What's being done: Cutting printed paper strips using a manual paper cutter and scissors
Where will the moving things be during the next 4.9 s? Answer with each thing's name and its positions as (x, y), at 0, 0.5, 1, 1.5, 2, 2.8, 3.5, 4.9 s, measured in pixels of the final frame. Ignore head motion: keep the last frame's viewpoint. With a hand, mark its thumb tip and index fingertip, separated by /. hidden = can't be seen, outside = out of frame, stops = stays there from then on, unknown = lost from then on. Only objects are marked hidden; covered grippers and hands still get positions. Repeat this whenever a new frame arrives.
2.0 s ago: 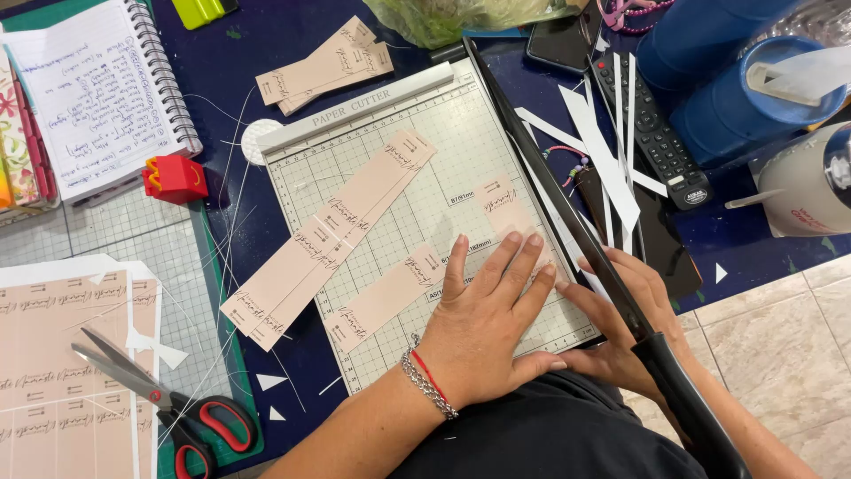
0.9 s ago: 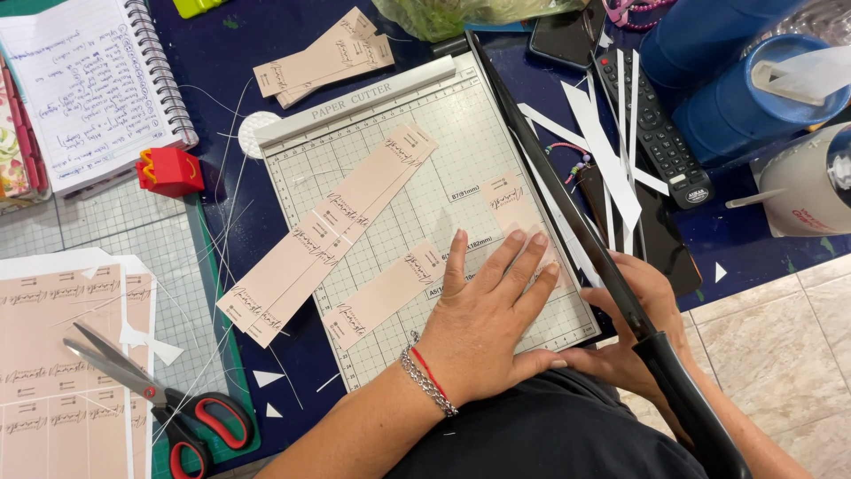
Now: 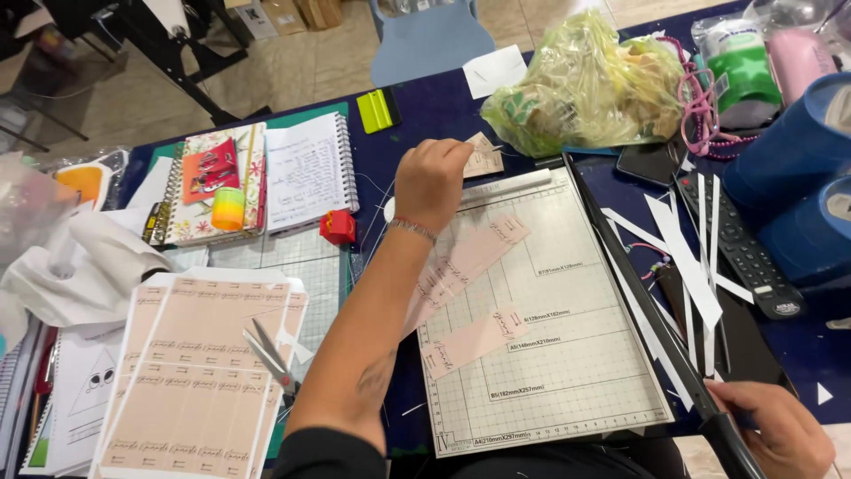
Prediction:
black paper cutter blade arm: (670, 346) (666, 340) (672, 350) (677, 363) (680, 368) (722, 335) (720, 359) (693, 355)
short pink printed label: (473, 341) (473, 341) (497, 336) (562, 361) (567, 364) (502, 337) (502, 337) (606, 322)
left hand: (457, 156)/(470, 150) (457, 334)/(467, 314) (556, 403)/(540, 331) (617, 445)/(608, 369) (544, 428)/(543, 381) (635, 258)/(657, 285) (700, 423)/(681, 429) (627, 345)/(603, 278)
right hand: (715, 403)/(715, 381) (755, 396)/(747, 402) (670, 429)/(686, 382) (677, 408)/(730, 352) (730, 410)/(733, 403) (737, 416)/(806, 394) (722, 425)/(786, 398) outside

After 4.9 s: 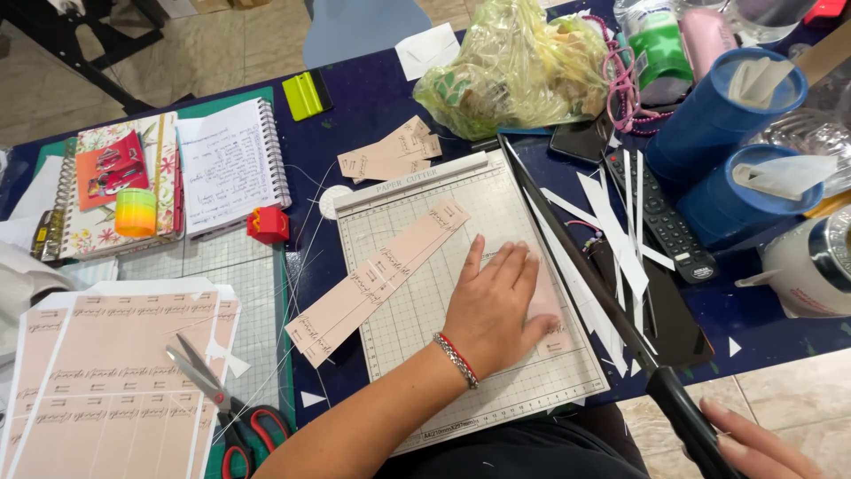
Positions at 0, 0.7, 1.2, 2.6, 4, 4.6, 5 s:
black paper cutter blade arm: (622, 323) (601, 320) (598, 319) (594, 313) stops
short pink printed label: (540, 301) (553, 292) stops
left hand: (561, 321)/(536, 257) (570, 323)/(543, 255) (567, 323)/(542, 255) (568, 322)/(543, 256) (580, 325)/(547, 255) stops
right hand: outside/(697, 431) (667, 458)/(656, 399) (669, 452)/(654, 399) (667, 448)/(653, 398) (658, 445)/(650, 403) (650, 447)/(644, 400) (650, 447)/(644, 401)

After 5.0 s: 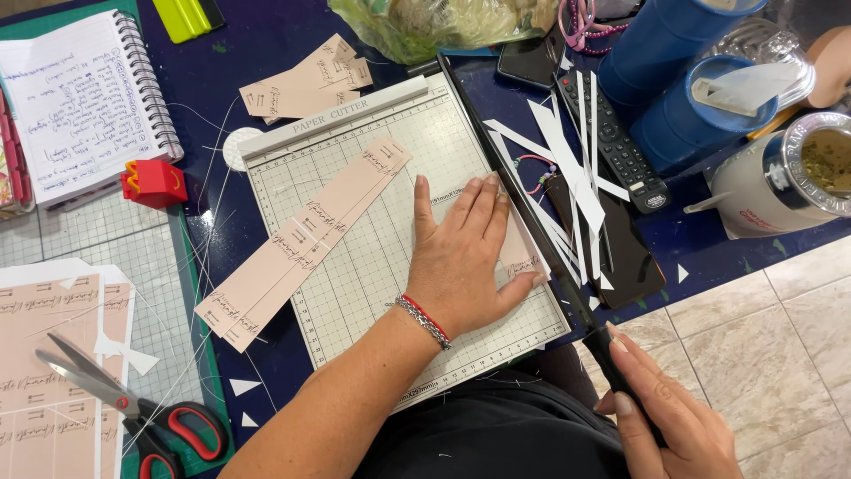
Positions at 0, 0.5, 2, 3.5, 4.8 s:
black paper cutter blade arm: (553, 259) (550, 263) hidden (674, 188) (591, 275)
short pink printed label: (517, 236) (517, 236) (312, 82) (285, 80) (285, 80)
pink printed paper strip: hidden hidden hidden (513, 294) (506, 245)
left hand: (547, 271)/(507, 193) (544, 270)/(507, 193) (291, 66)/(290, 63) (563, 200)/(575, 204) (494, 269)/(511, 247)

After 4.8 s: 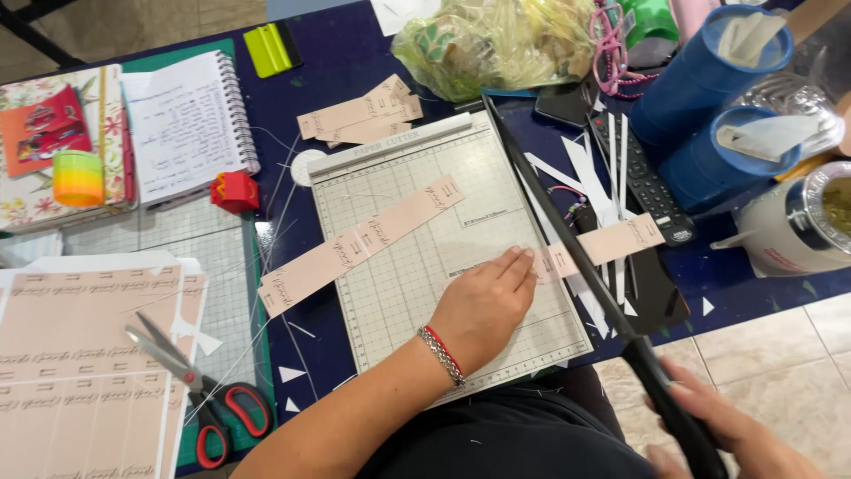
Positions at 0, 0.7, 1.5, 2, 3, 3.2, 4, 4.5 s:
black paper cutter blade arm: (605, 299) (578, 288) (573, 284) (569, 282) (580, 289) (586, 294) (580, 291) (575, 286)
pink printed paper strip: (529, 269) (519, 266) (522, 263) (508, 270) (501, 271) stops
right hand: (646, 451)/(670, 381) (637, 408)/(632, 367) (629, 402)/(627, 366) (624, 405)/(628, 367) (639, 406)/(642, 370) (648, 410)/(650, 367) (636, 406)/(637, 367) (628, 403)/(630, 367)

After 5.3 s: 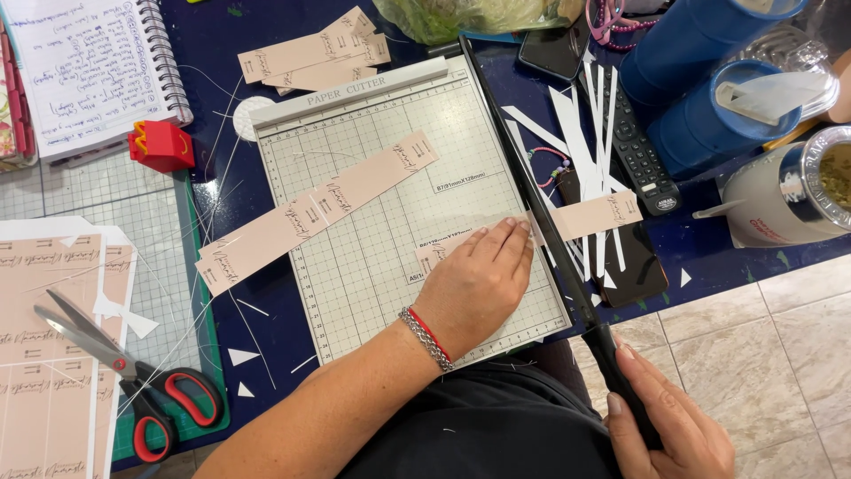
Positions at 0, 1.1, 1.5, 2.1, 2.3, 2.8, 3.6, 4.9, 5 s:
black paper cutter blade arm: (564, 259) (558, 256) (550, 251) (561, 270) (561, 270) (561, 270) (630, 239) (606, 275) (590, 271)
pink printed paper strip: (479, 245) (477, 245) (481, 244) (487, 256) (495, 249) (444, 279) (448, 237) (523, 221) (524, 222)
pink printed label piece: (593, 216) (593, 216) (593, 216) (590, 206) (574, 216) (621, 186) stops
left hand: (514, 264)/(532, 242) (509, 263)/(531, 240) (506, 262)/(533, 240) (416, 266)/(389, 191) (445, 294)/(445, 233) (468, 354)/(451, 282) (552, 161)/(561, 183) (541, 245)/(516, 166) (546, 249)/(516, 166)
right hand: (617, 386)/(622, 350) (613, 386)/(620, 348) (596, 397)/(609, 346) (576, 251)/(564, 216) (591, 236)/(576, 221) (646, 286)/(631, 245) (705, 331)/(693, 256) (653, 401)/(671, 358) (642, 399)/(650, 353)

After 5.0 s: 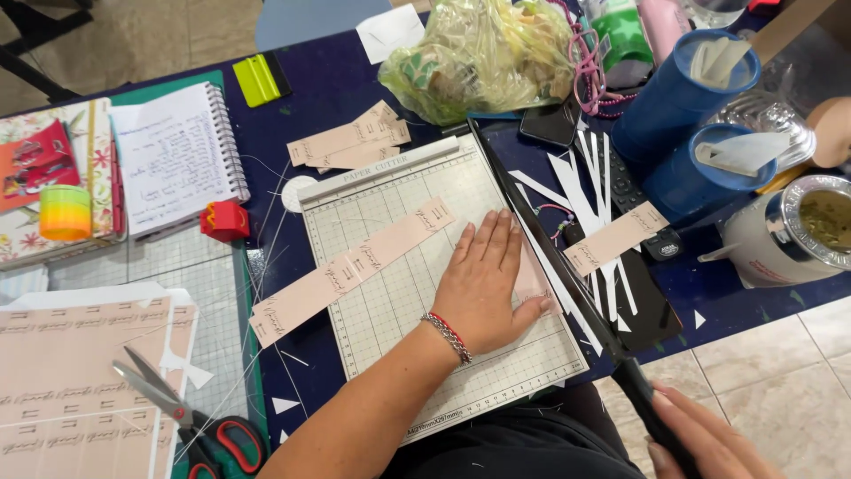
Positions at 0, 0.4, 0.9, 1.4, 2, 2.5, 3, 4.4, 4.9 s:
black paper cutter blade arm: (592, 317) (581, 310) (581, 309) (581, 307) (578, 308) (572, 303) stops
right hand: (654, 440)/(654, 392) (644, 430)/(639, 382) (647, 430)/(638, 383) (645, 428)/(637, 384) (638, 423)/(633, 385) stops

